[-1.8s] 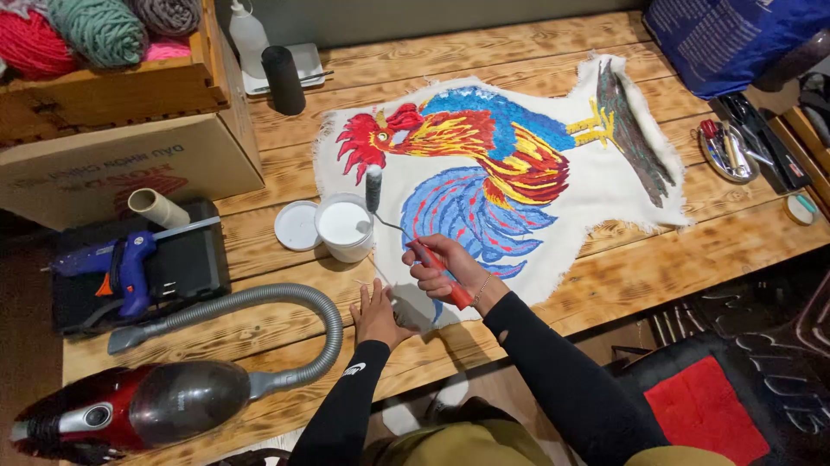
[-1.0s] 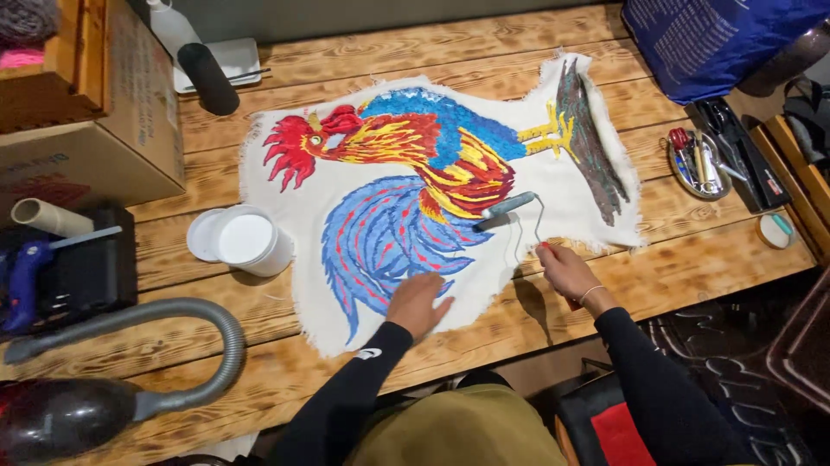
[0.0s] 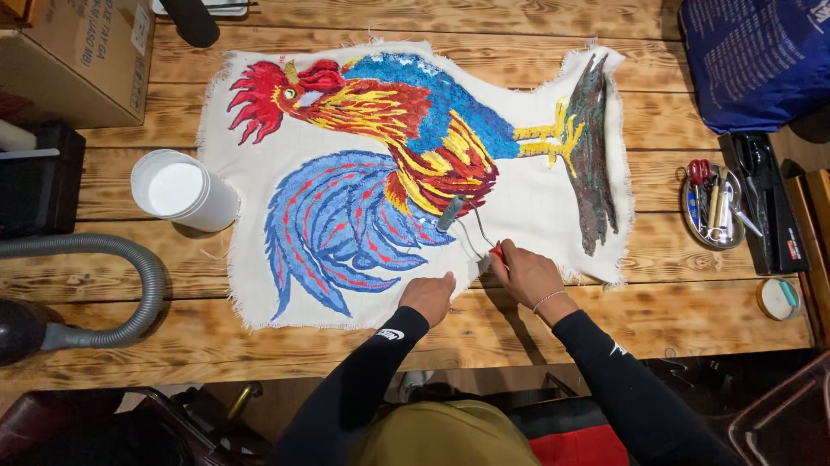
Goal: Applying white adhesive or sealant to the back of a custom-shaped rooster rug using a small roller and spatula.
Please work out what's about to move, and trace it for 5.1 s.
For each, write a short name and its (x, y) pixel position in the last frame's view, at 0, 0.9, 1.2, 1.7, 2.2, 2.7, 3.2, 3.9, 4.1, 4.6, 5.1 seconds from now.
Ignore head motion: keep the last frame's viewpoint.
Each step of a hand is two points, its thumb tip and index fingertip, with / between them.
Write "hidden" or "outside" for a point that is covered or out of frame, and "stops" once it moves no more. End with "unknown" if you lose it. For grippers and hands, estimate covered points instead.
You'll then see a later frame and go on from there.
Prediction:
small paint roller with red handle: (480, 227) (492, 240) (499, 236) (483, 221) (482, 214) (458, 215) (474, 219) (475, 248) (471, 250) (486, 228) (466, 225)
left hand: (448, 298)/(450, 278) (448, 306)/(455, 262) stops
right hand: (493, 255)/(507, 257) (506, 269)/(519, 268) (513, 266)/(522, 266) (498, 238)/(508, 239) (499, 225)/(509, 223) (474, 228)/(484, 225) (492, 238)/(505, 233) (500, 260)/(513, 253) (493, 264)/(506, 257) (503, 252)/(521, 254) (480, 242)/(491, 242)

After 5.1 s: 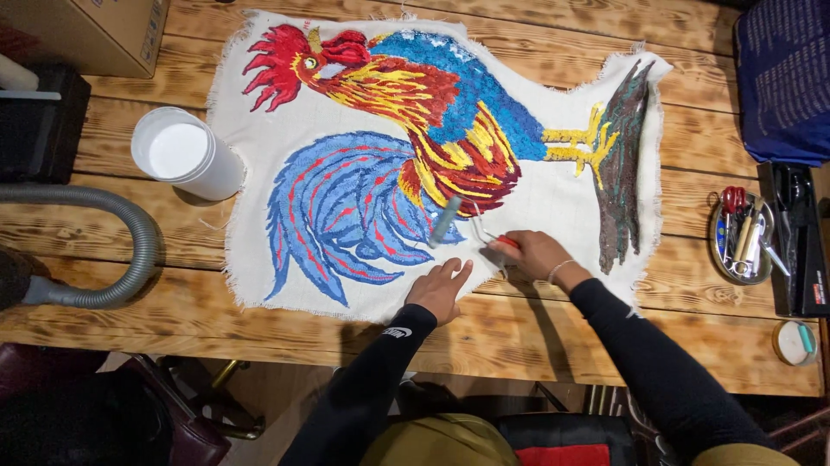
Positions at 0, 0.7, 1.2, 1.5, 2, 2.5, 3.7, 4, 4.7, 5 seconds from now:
small paint roller with red handle: (480, 227) (500, 207) (459, 191) (486, 204) (499, 213) (497, 219) (185, 137) (228, 141) (260, 165) (467, 192)
left hand: (453, 311)/(467, 262) (453, 310)/(468, 263) (453, 310)/(469, 265) (452, 310)/(468, 264) (454, 312)/(468, 265) (453, 313)/(466, 272) (275, 263)/(275, 255) (275, 260)/(275, 253) (296, 263)/(295, 259) (360, 273)/(360, 268)
right hand: (493, 246)/(504, 246) (515, 224)/(519, 228) (472, 207)/(492, 214) (501, 219)/(515, 221) (512, 234)/(523, 234) (509, 241)/(522, 246) (211, 167)/(231, 165) (254, 156)/(255, 177) (302, 174)/(284, 202) (476, 214)/(470, 230)

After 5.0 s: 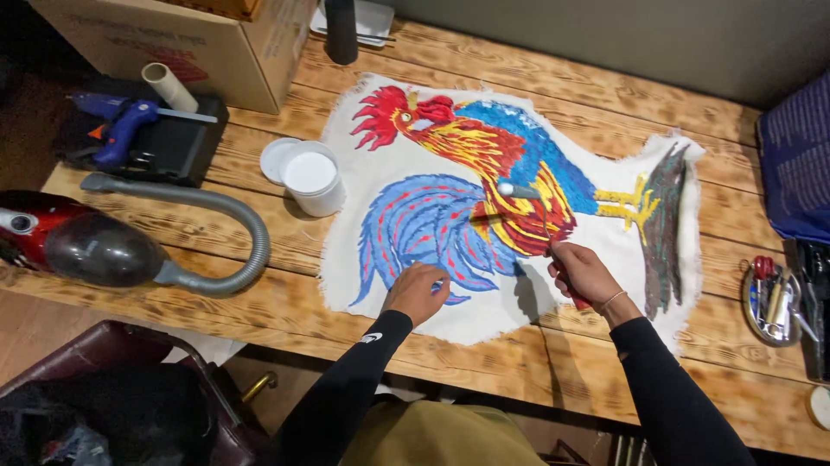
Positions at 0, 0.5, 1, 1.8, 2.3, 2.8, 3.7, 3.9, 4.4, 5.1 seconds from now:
small paint roller with red handle: (546, 225) (545, 237) (551, 238) (580, 258) (546, 261) (525, 258) (525, 254) (490, 242) (486, 242) (479, 240)
left hand: (445, 284)/(444, 280) (494, 340)/(488, 335) (501, 337)/(488, 339) (488, 330)/(490, 333) (486, 335)/(490, 322) (486, 333)/(489, 321) (485, 335)/(492, 320) (482, 337)/(488, 321) (467, 337)/(464, 322) (465, 338)/(462, 325)
right hand: (554, 243)/(544, 258) (554, 261)/(558, 266) (560, 264)/(567, 272) (592, 284)/(598, 288) (561, 288)/(566, 287) (541, 285)/(549, 283) (544, 282)/(550, 281) (502, 266)/(509, 268) (495, 267)/(502, 270) (486, 268)/(493, 271)

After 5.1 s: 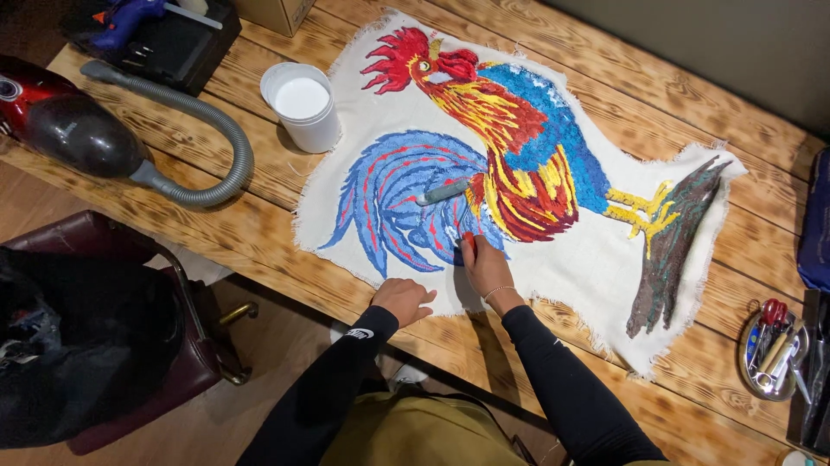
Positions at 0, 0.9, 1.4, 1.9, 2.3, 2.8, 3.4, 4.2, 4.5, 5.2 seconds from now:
small paint roller with red handle: (464, 212) (460, 235) (469, 254) (473, 250) (476, 249) (454, 232) (449, 230) (448, 215) (461, 224) (421, 200)
right hand: (464, 242)/(473, 248) (468, 265)/(474, 265) (477, 284)/(482, 285) (480, 280)/(486, 278) (485, 273)/(496, 282) (472, 255)/(482, 258) (467, 254)/(477, 253) (458, 238)/(469, 247) (475, 244)/(483, 244) (433, 224)/(444, 223)

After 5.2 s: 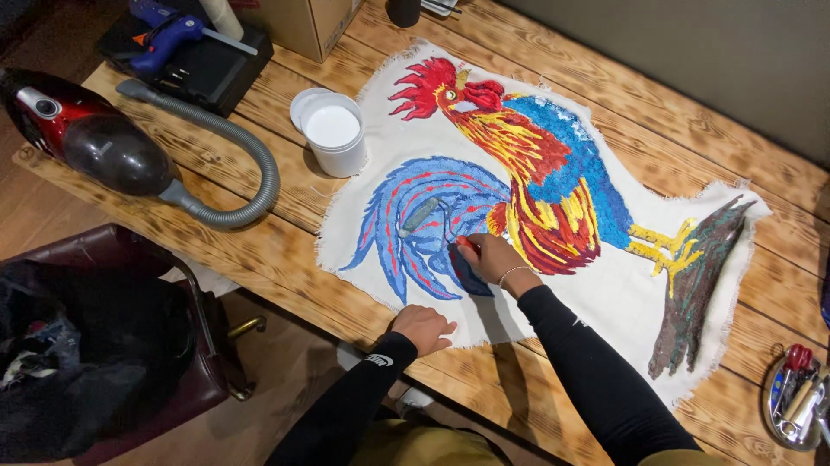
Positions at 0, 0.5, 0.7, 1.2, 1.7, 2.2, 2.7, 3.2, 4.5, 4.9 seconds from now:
small paint roller with red handle: (449, 225) (463, 244) (501, 266) (518, 253) (525, 269) (525, 279) (533, 288) (567, 263) (584, 263) (576, 260)
left hand: (449, 341)/(450, 328) (452, 339)/(458, 324) (452, 340)/(455, 325) (469, 335)/(479, 310) (469, 333)/(474, 318) (468, 335)/(473, 318) (466, 337)/(471, 319) (470, 338)/(472, 321) (471, 337)/(480, 315) (472, 338)/(479, 317)
right hand: (461, 250)/(470, 249) (483, 267)/(491, 265) (528, 284)/(528, 278) (537, 274)/(543, 272) (531, 295)/(537, 296) (534, 309)/(540, 312) (540, 319)/(544, 318) (576, 286)/(580, 293) (611, 285)/(607, 277) (597, 281)/(594, 275)

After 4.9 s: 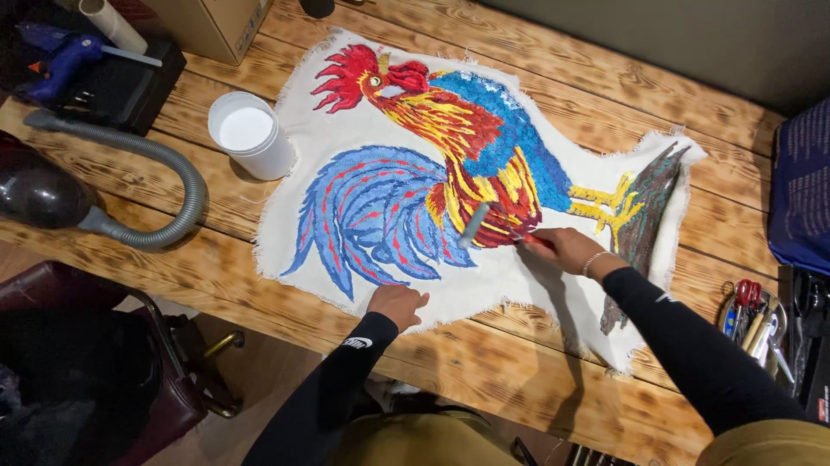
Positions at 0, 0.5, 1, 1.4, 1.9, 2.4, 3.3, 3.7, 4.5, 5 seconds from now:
small paint roller with red handle: (507, 229) (491, 232) (480, 240) (421, 159) (238, 123) (283, 116) (375, 204) (379, 238) (373, 216) (380, 236)
left hand: (417, 320)/(424, 298) (416, 319)/(423, 295) (413, 322)/(422, 298) (363, 296)/(357, 299) (272, 247)/(268, 257) (260, 228)/(258, 240) (283, 249)/(266, 228) (304, 283)/(265, 223) stops
right hand: (527, 247)/(527, 241) (517, 252)/(517, 247) (506, 258)/(507, 253) (444, 192)/(440, 187) (264, 146)/(269, 136) (294, 146)/(301, 152) (389, 228)/(379, 242) (381, 269)/(388, 276) (374, 244)/(386, 248) (381, 269)/(393, 270)

